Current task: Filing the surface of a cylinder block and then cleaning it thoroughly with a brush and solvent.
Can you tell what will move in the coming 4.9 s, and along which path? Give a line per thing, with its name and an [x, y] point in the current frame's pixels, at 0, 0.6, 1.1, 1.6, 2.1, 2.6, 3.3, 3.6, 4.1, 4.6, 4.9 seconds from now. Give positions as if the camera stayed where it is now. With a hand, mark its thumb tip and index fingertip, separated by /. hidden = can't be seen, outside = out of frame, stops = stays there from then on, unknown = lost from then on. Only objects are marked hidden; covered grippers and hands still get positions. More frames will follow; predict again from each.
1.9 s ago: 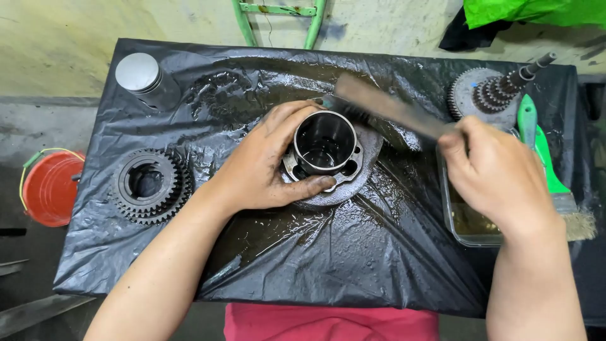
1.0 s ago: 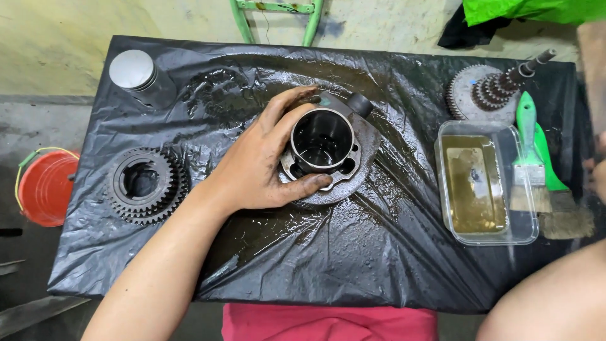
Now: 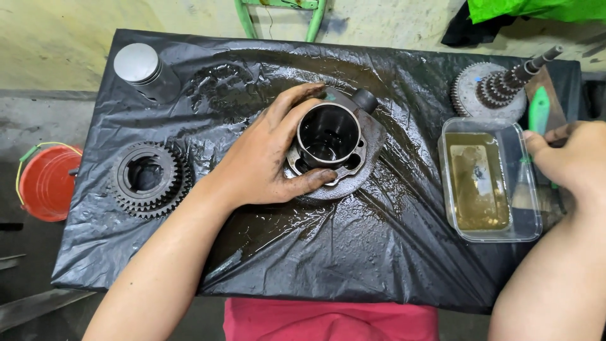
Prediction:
green-handled paintbrush: [535, 144] [574, 138] [465, 146] [469, 141] [471, 169] [464, 192] [470, 157] [470, 136] [452, 205] [459, 203] [462, 207]
right hand: [526, 134]/[547, 144] [573, 114]/[573, 136] [469, 138]/[496, 144] [470, 155]/[512, 144] [452, 178]/[479, 162] [446, 201]/[462, 189] [463, 165]/[496, 151] [464, 148]/[498, 137] [430, 205]/[446, 197] [433, 204]/[450, 197] [435, 205]/[450, 197]

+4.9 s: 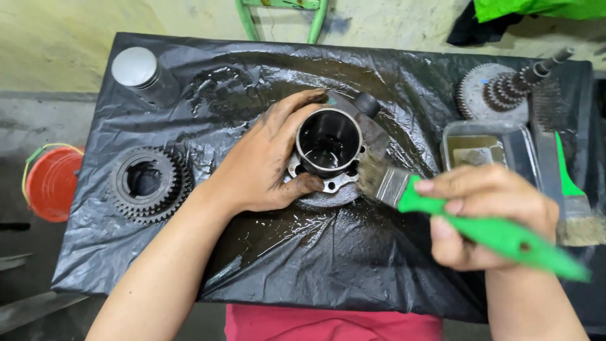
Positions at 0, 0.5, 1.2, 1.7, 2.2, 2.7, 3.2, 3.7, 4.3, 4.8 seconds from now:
green-handled paintbrush: [466, 222] [486, 185] [487, 178] [484, 182] [476, 183] [485, 176] [469, 170] [437, 194] [480, 164] [476, 146]
right hand: [439, 213]/[454, 206] [459, 185]/[479, 177] [460, 177]/[477, 165] [457, 181]/[474, 180] [453, 187]/[465, 180] [499, 190]/[507, 176] [466, 172]/[506, 151] [440, 193]/[465, 175] [485, 151]/[512, 145] [477, 141]/[510, 137]

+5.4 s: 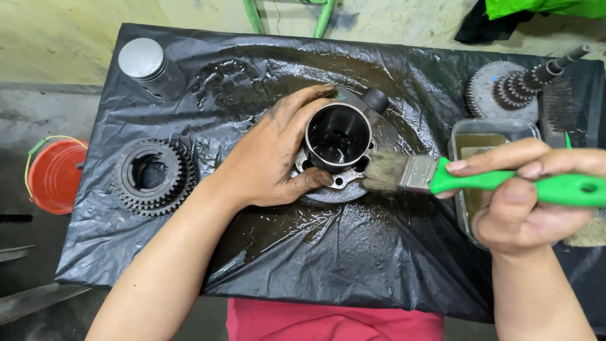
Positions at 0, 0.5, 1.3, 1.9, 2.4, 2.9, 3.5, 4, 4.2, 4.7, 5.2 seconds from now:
green-handled paintbrush: [488, 181] [488, 177] [478, 180] [482, 172] [491, 156] [490, 161] [480, 175] [481, 157] [476, 176] [489, 155] [474, 189]
left hand: [333, 177]/[333, 100] [318, 177]/[332, 101] [335, 188]/[332, 97] [335, 200]/[332, 96] [315, 168]/[328, 96] [332, 220]/[329, 92] [329, 223]/[328, 92] [330, 224]/[329, 92] [330, 224]/[328, 91] [354, 219]/[302, 63] [355, 211]/[333, 81]
right hand: [510, 182]/[497, 167] [501, 176]/[515, 164] [487, 183]/[510, 161] [490, 165]/[502, 156] [511, 147]/[509, 146] [517, 157]/[527, 152] [504, 166]/[518, 157] [495, 148]/[516, 140] [495, 167]/[504, 156] [497, 152]/[522, 139] [475, 190]/[497, 179]

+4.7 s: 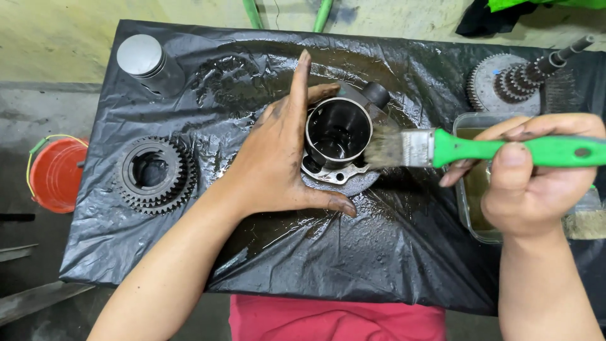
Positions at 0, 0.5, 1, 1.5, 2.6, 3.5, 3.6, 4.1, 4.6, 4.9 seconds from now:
green-handled paintbrush: [490, 150] [475, 184] [453, 222] [433, 224] [421, 231] [494, 187] [489, 187] [489, 153] [488, 163] [487, 167]
left hand: [356, 215]/[302, 59] [356, 207]/[333, 76] [346, 207]/[333, 85] [344, 203]/[333, 86] [330, 225]/[329, 83] [340, 179]/[330, 84] [341, 177]/[330, 82] [331, 227]/[328, 84] [326, 229]/[328, 87] [325, 229]/[328, 86]
right hand: [498, 146]/[524, 133] [476, 185]/[499, 173] [451, 238]/[463, 218] [429, 239]/[432, 222] [415, 251]/[423, 233] [523, 191]/[526, 188] [518, 186]/[520, 185] [516, 147]/[522, 142] [514, 154]/[524, 145] [511, 156]/[520, 150]

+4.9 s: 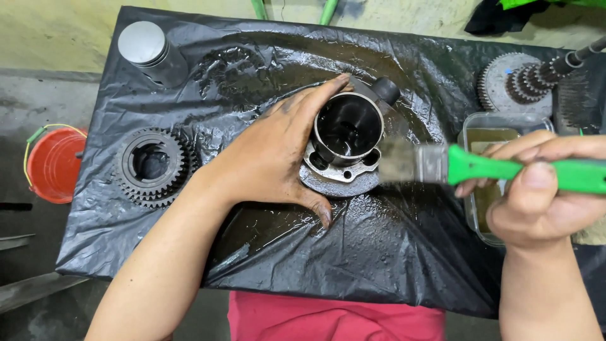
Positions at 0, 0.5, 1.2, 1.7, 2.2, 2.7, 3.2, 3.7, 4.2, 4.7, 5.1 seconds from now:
green-handled paintbrush: [502, 170] [503, 151] [510, 148] [503, 179] [501, 191] [511, 174] [481, 202] [495, 199] [450, 233] [476, 217] [466, 237]
left hand: [332, 229]/[341, 80] [333, 225]/[341, 82] [333, 224]/[348, 92] stops
right hand: [529, 160]/[537, 153] [532, 144]/[535, 138] [532, 142]/[538, 133] [511, 175]/[523, 158] [495, 198]/[501, 193] [499, 182]/[515, 171] [482, 208]/[491, 190] [487, 210]/[492, 192] [447, 254]/[463, 220] [456, 227]/[457, 210] [452, 259]/[469, 228]

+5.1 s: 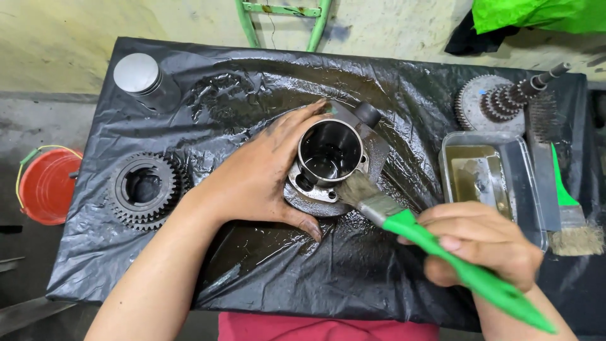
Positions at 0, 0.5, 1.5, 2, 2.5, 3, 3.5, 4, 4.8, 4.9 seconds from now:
green-handled paintbrush: [441, 252] [468, 216] [426, 260] [455, 225] [460, 218] [435, 260] [417, 270] [444, 240] [451, 221] [446, 229]
right hand: [429, 274]/[443, 244] [456, 223]/[487, 216] [415, 261]/[445, 255] [432, 232]/[452, 226] [439, 224]/[466, 223] [433, 259]/[447, 251] [414, 282]/[430, 265] [432, 252]/[450, 238] [433, 233]/[451, 227] [430, 243]/[449, 227]

